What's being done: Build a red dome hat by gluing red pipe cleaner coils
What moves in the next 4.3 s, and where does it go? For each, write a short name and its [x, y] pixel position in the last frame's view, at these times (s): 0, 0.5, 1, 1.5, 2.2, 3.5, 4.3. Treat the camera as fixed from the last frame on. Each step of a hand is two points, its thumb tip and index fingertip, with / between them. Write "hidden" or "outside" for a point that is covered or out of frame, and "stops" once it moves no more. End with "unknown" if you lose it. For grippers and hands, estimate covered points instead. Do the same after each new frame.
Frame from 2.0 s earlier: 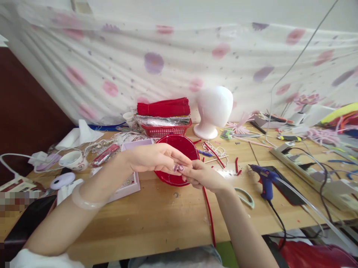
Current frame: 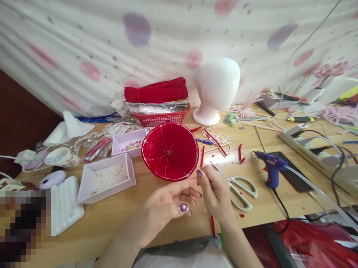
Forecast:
left hand: [189, 206]/[196, 182] [195, 198]/[202, 194] [214, 181]/[219, 168] [229, 187]/[235, 186] [219, 183]/[222, 185] [220, 191]/[230, 190] [214, 191]/[210, 185]
right hand: [199, 171]/[202, 188] [212, 161]/[210, 155] [230, 172]/[218, 164] [243, 181]/[235, 183] [234, 186]/[220, 185] [259, 180]/[226, 192] [206, 206]/[208, 184]

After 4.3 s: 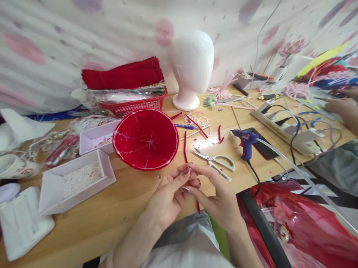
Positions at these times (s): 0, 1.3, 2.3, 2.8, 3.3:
red pipe cleaner dome hat: [146, 140] [146, 140] [146, 140] [146, 140] [151, 146]
blue hot glue gun with glue stick: [246, 139] [246, 139] [250, 142] [275, 132] hidden
left hand: [192, 171]/[190, 166] [188, 211]/[193, 213] [131, 173]/[133, 182] [125, 162]/[126, 171] [128, 157]/[124, 148]

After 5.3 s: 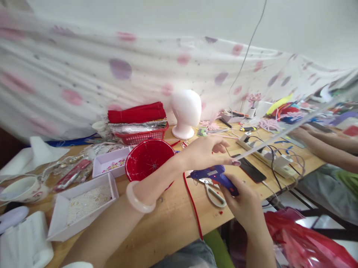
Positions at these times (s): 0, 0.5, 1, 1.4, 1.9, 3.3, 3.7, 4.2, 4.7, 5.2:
red pipe cleaner dome hat: [149, 162] [149, 162] [149, 162] [153, 169] [161, 177] [165, 177] stops
blue hot glue gun with glue stick: [213, 175] [216, 164] [214, 167] [209, 175] [174, 175] [173, 168] stops
right hand: [220, 184]/[219, 177] [216, 176]/[220, 176] [215, 175]/[219, 187] [213, 186]/[213, 187] [172, 178]/[180, 185] [165, 168]/[167, 169] [166, 167]/[166, 166] [165, 169]/[167, 167] stops

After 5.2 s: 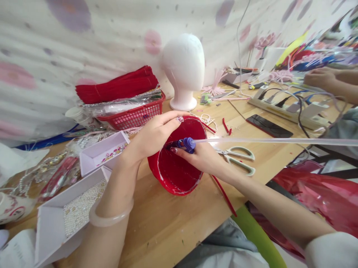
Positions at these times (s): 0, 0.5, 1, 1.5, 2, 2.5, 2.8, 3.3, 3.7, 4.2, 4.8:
blue hot glue gun with glue stick: [183, 145] [185, 146] [185, 147] [185, 147] [186, 148] [188, 148] [187, 149] [191, 153] [190, 152] [191, 155] [192, 156]
left hand: [181, 120]/[195, 118] [182, 120]/[195, 119] [182, 121]/[195, 119] [182, 121]/[196, 119] [182, 120]/[197, 119] [184, 122]/[199, 120] [184, 122]/[199, 120] [184, 122]/[199, 120] [185, 122]/[201, 121] stops
right hand: [175, 149]/[176, 148] [175, 152]/[179, 151] [176, 153]/[177, 151] [176, 151]/[177, 147] [177, 154]/[180, 153] [178, 154]/[181, 154] [177, 155]/[180, 154] [180, 159]/[187, 162] [179, 157]/[184, 158] [181, 161]/[187, 163] [181, 161]/[189, 166]

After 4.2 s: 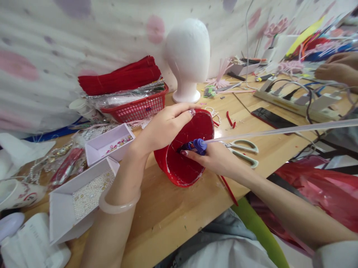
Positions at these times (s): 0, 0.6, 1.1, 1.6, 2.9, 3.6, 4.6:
blue hot glue gun with glue stick: [195, 147] [196, 148] [200, 151] [200, 150] [206, 154] [208, 156] [210, 159]
left hand: [192, 112]/[209, 113] [190, 113]/[208, 112] [192, 113]/[208, 113] [194, 114]/[209, 115] [195, 114]/[210, 115] [196, 115]/[210, 117] [199, 115]/[211, 123]
right hand: [184, 152]/[190, 155] [184, 153]/[192, 158] [188, 157]/[193, 161] [187, 155]/[197, 161] [192, 158]/[205, 167] [194, 161]/[203, 168] [197, 164]/[203, 167]

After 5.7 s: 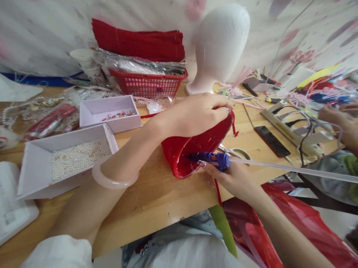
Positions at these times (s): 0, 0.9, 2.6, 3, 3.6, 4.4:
blue hot glue gun with glue stick: [215, 160] [221, 164] [226, 173] [228, 174] [227, 176] [230, 181]
left hand: [223, 109]/[230, 121] [225, 112]/[236, 120] [227, 113]/[233, 123] [227, 114]/[233, 126] [227, 115]/[234, 122] [229, 115]/[237, 125]
right hand: [202, 161]/[202, 165] [207, 164]/[209, 174] [212, 174]/[210, 180] [213, 175]/[212, 181] [213, 177]/[210, 181] [215, 183]/[214, 189]

